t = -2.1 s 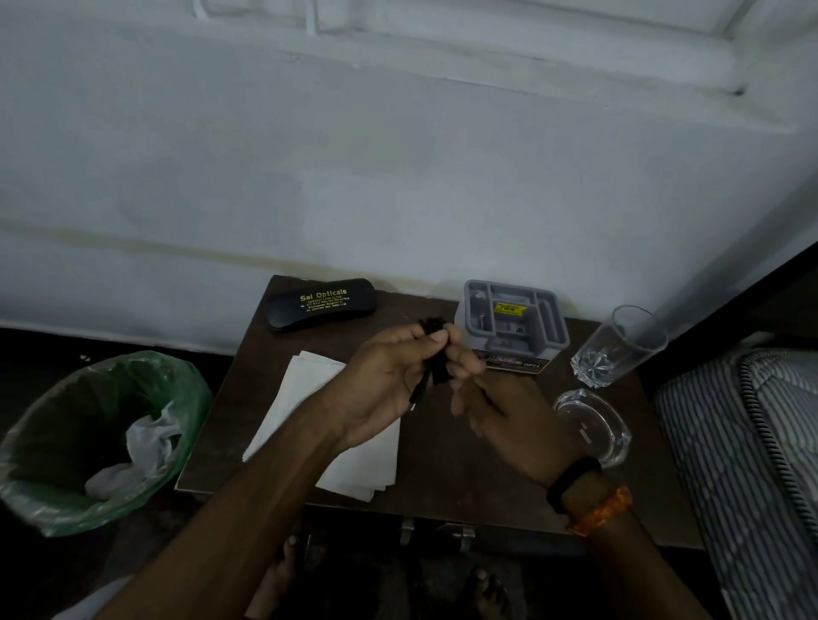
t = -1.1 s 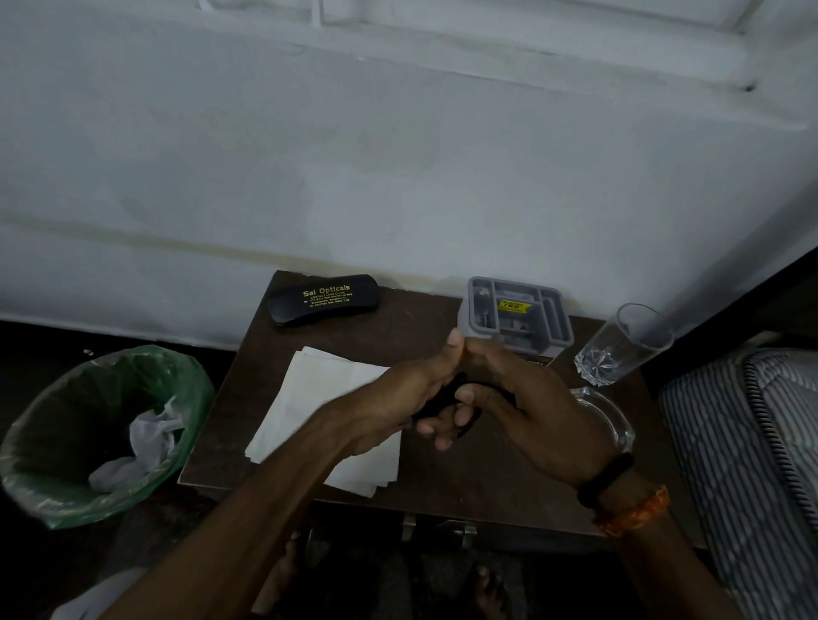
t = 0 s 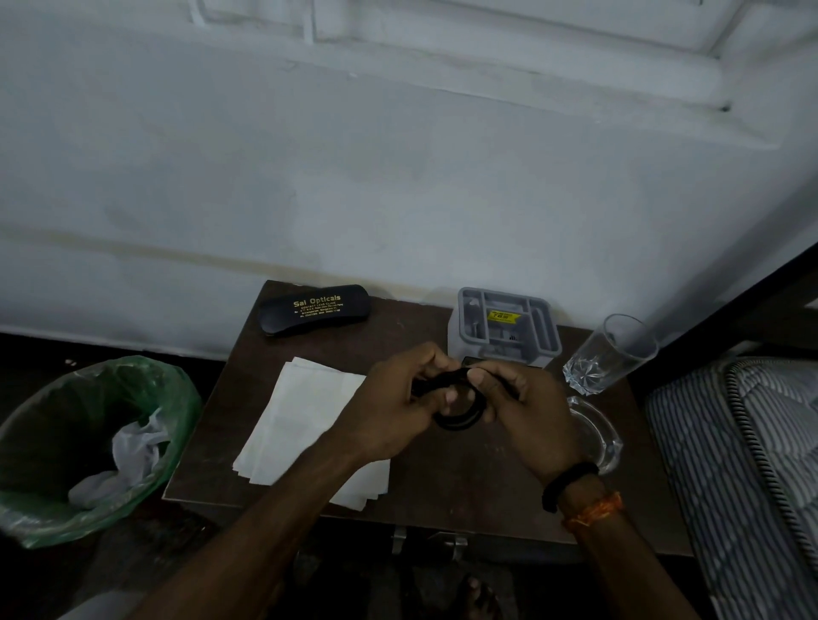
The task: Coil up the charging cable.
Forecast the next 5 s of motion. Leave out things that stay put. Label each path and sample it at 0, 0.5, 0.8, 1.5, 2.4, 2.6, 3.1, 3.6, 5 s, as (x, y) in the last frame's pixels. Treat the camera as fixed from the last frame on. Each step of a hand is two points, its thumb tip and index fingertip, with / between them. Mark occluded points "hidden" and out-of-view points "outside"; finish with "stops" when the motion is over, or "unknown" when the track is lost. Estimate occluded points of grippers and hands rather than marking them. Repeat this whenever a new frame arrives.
black charging cable: (456, 398) (450, 409) (461, 397) (447, 381) (453, 387) (454, 389) (424, 374) (452, 388) (452, 383)
left hand: (452, 392)/(459, 374) (440, 391)/(458, 386) (447, 382)/(461, 371) (434, 367)/(442, 342) (440, 370)/(450, 347) (442, 372)/(453, 352) (424, 353)/(426, 327) (445, 376)/(461, 365) (443, 391)/(457, 358)
right hand: (475, 368)/(462, 380) (498, 382)/(482, 368) (497, 358)/(491, 364) (475, 368)/(467, 361) (446, 404)/(456, 363) (450, 399)/(466, 345) (464, 376)/(447, 357) (524, 354)/(527, 348) (465, 378)/(477, 354)

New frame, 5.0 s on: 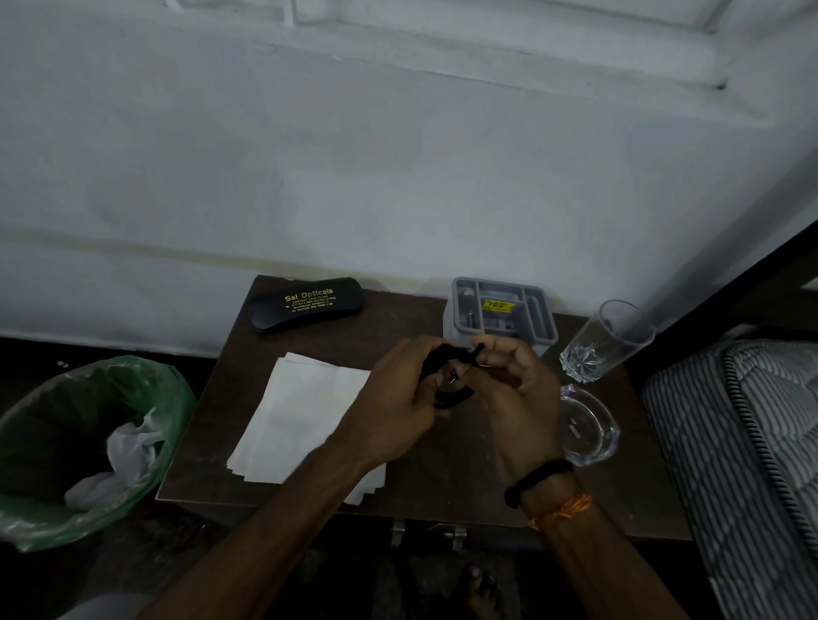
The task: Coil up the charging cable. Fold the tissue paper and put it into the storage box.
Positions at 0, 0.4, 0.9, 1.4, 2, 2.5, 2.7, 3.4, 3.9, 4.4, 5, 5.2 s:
black charging cable: (447, 375) (436, 372) (434, 380) (409, 380) (391, 338) (374, 324) (383, 320) stops
bunch of white tissues: (307, 424) (307, 424) (307, 424) (307, 424) (307, 424) (307, 424) (308, 424) (339, 430) (358, 420) (393, 402) (380, 388) (365, 376)
left hand: (438, 383)/(451, 349) (431, 365)/(447, 322) (425, 369)/(441, 325) (403, 357)/(392, 326) (287, 365)/(280, 356) (275, 391)/(265, 384) (278, 395)/(267, 392) (313, 410)/(305, 397) (325, 398)/(305, 389) (358, 349)/(357, 372) (370, 367)/(367, 355) (353, 345)/(351, 345)
right hand: (460, 369)/(472, 344) (454, 366)/(448, 366) (443, 398)/(439, 384) (429, 379)/(425, 382) (402, 344)/(404, 348) (380, 330)/(396, 335) (369, 372)/(390, 386) (400, 426)/(397, 419) (414, 403)/(422, 381) (442, 407)/(452, 394) (422, 407)/(430, 393) (407, 401)/(411, 388)

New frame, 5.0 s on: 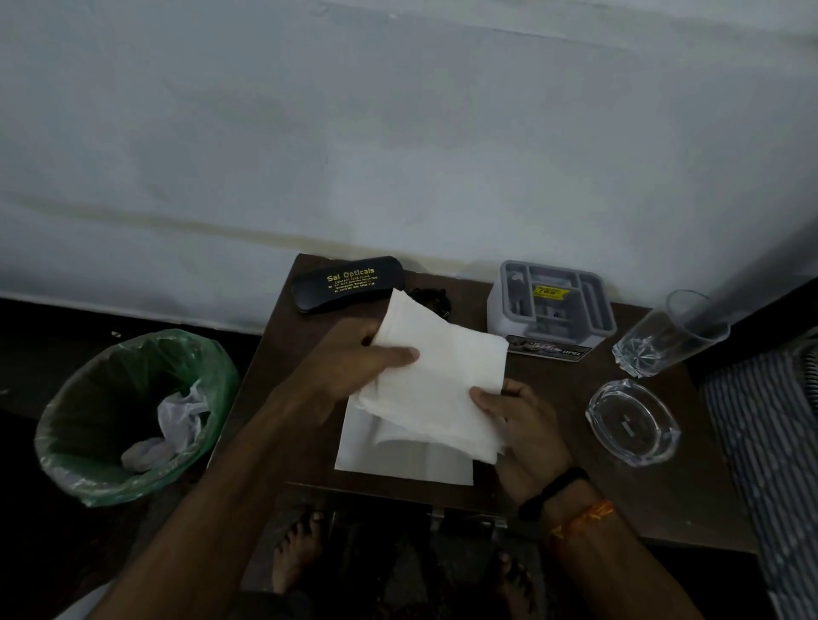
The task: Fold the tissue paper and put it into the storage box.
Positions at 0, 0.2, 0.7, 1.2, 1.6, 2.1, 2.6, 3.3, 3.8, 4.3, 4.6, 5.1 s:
bunch of white tissues: (433, 377) (420, 364) (415, 400) (454, 375) (477, 335) (470, 367) (473, 364) (489, 358) (496, 363) (494, 363) (496, 378) (502, 362)
left hand: (417, 353)/(413, 340) (401, 330)/(398, 330) (396, 379)/(383, 350) (415, 354)/(428, 333) (429, 343)/(434, 307) (433, 378)/(435, 350) (437, 369)/(444, 339) (440, 365)/(454, 335) (427, 353)/(430, 348) (415, 356)/(437, 377) (411, 358)/(430, 381) (456, 339)/(437, 313)
right hand: (467, 396)/(475, 382) (452, 389)/(455, 375) (460, 382)/(482, 382) (467, 377)/(463, 355) (481, 367)/(485, 335) (464, 390)/(474, 354) (476, 379)/(474, 349) (502, 363)/(489, 339) (520, 369)/(521, 368) (520, 367)/(525, 359) (521, 363)/(510, 343) (532, 342)/(524, 337)

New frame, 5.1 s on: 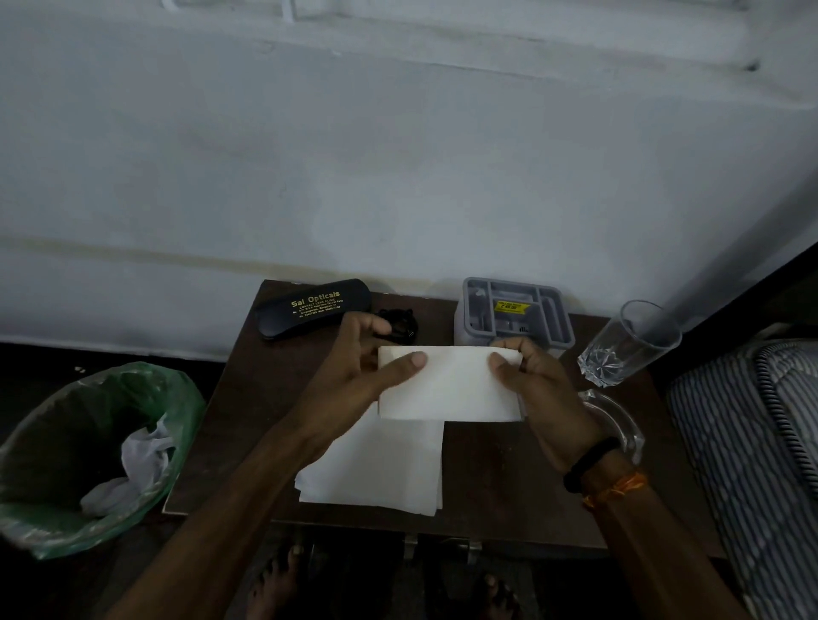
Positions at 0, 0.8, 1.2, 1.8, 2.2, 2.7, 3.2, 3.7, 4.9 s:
bunch of white tissues: (450, 384) (436, 408) (437, 416) (467, 344) (476, 337) (592, 298) (609, 280) (556, 268) (530, 261)
gray compartment storage box: (513, 322) (513, 322) (513, 322) (513, 322) (513, 322) (513, 322) (515, 331) (515, 342) (497, 350)
left hand: (414, 360)/(396, 335) (425, 401)/(433, 375) (435, 423)/(444, 401) (447, 390)/(447, 357) (457, 372)/(448, 356) (479, 380)/(485, 320) (470, 351)/(478, 337) (478, 325)/(461, 291) (498, 307)/(480, 316)
right hand: (493, 358)/(485, 354) (460, 380)/(456, 368) (458, 378)/(459, 366) (477, 353)/(472, 348) (476, 354)/(471, 353) (575, 318)/(580, 312) (590, 309)/(603, 328) (553, 294)/(553, 279) (521, 313)/(531, 303)

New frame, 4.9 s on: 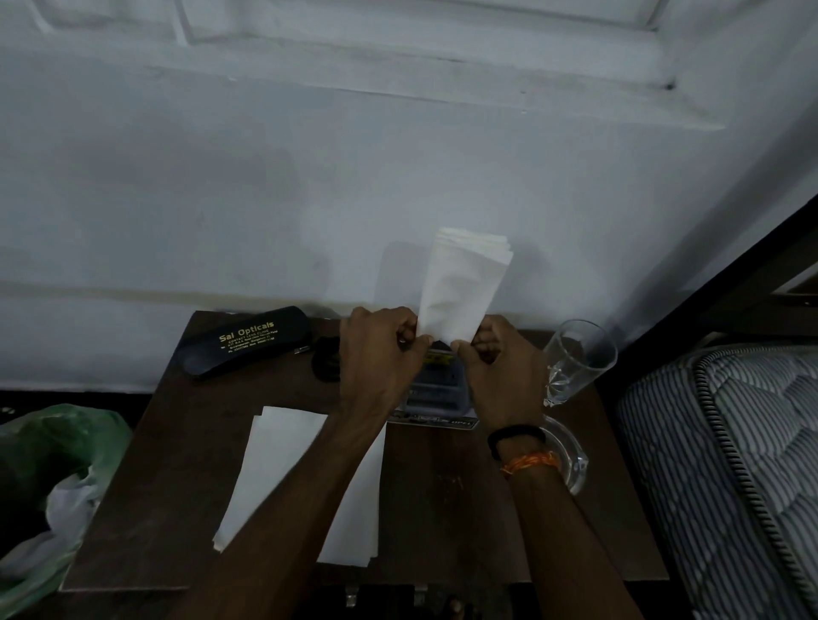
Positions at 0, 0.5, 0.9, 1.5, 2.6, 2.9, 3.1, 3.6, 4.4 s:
bunch of white tissues: (463, 286) (462, 289) (453, 295) (452, 305) (447, 320) stops
left hand: (434, 334)/(415, 345) (440, 329)/(414, 332) (427, 323)/(415, 337) (423, 330)/(411, 342) (425, 324)/(419, 326) (424, 325)/(418, 314) (425, 327)/(419, 318) (424, 329)/(419, 319) (424, 330)/(414, 329)
right hand: (457, 340)/(466, 330) (457, 341)/(464, 335) (465, 321)/(485, 297) (456, 341)/(458, 327) (455, 336)/(460, 319) (454, 345)/(459, 323) (460, 334)/(465, 318) (465, 338)/(473, 315) (443, 362)/(436, 340)

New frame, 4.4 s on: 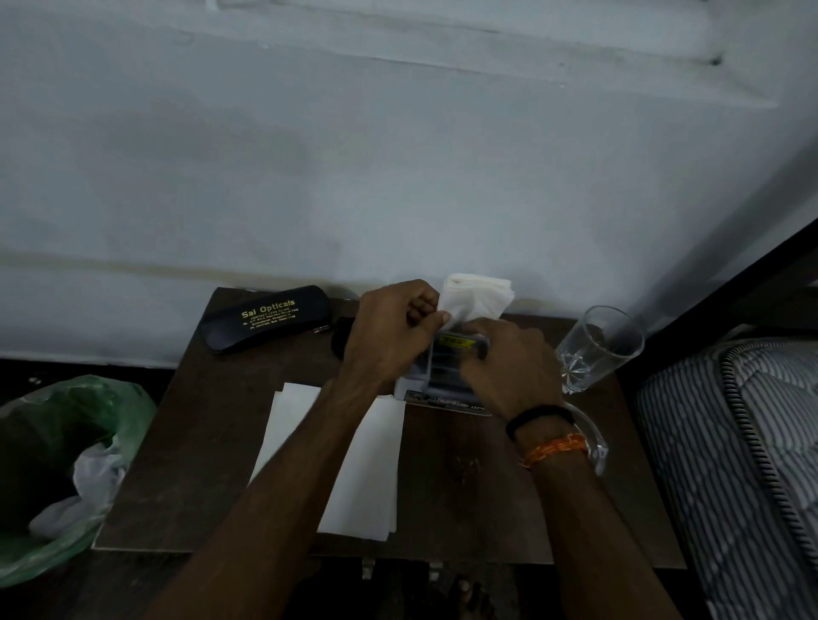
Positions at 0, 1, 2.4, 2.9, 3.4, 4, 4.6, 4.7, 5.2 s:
bunch of white tissues: (329, 461) (329, 461) (313, 471) (305, 465) (274, 451) (322, 425) (328, 409) (322, 409) (336, 408)
gray compartment storage box: (454, 362) (457, 366) (441, 382) stops
left hand: (448, 311)/(437, 310) (448, 313)/(442, 310) (298, 428)/(281, 435) (310, 432)/(306, 401) (273, 415)/(289, 383) (322, 420)/(321, 368) (331, 410)/(319, 360) (329, 399)/(316, 360) (332, 405)/(339, 363)
right hand: (466, 344)/(458, 322) (493, 319)/(509, 292) (358, 449)/(366, 424) (358, 444)/(375, 420) (331, 445)/(333, 393) (346, 436)/(357, 378) (352, 422)/(359, 390) (352, 418)/(355, 386) (373, 407)/(367, 369)

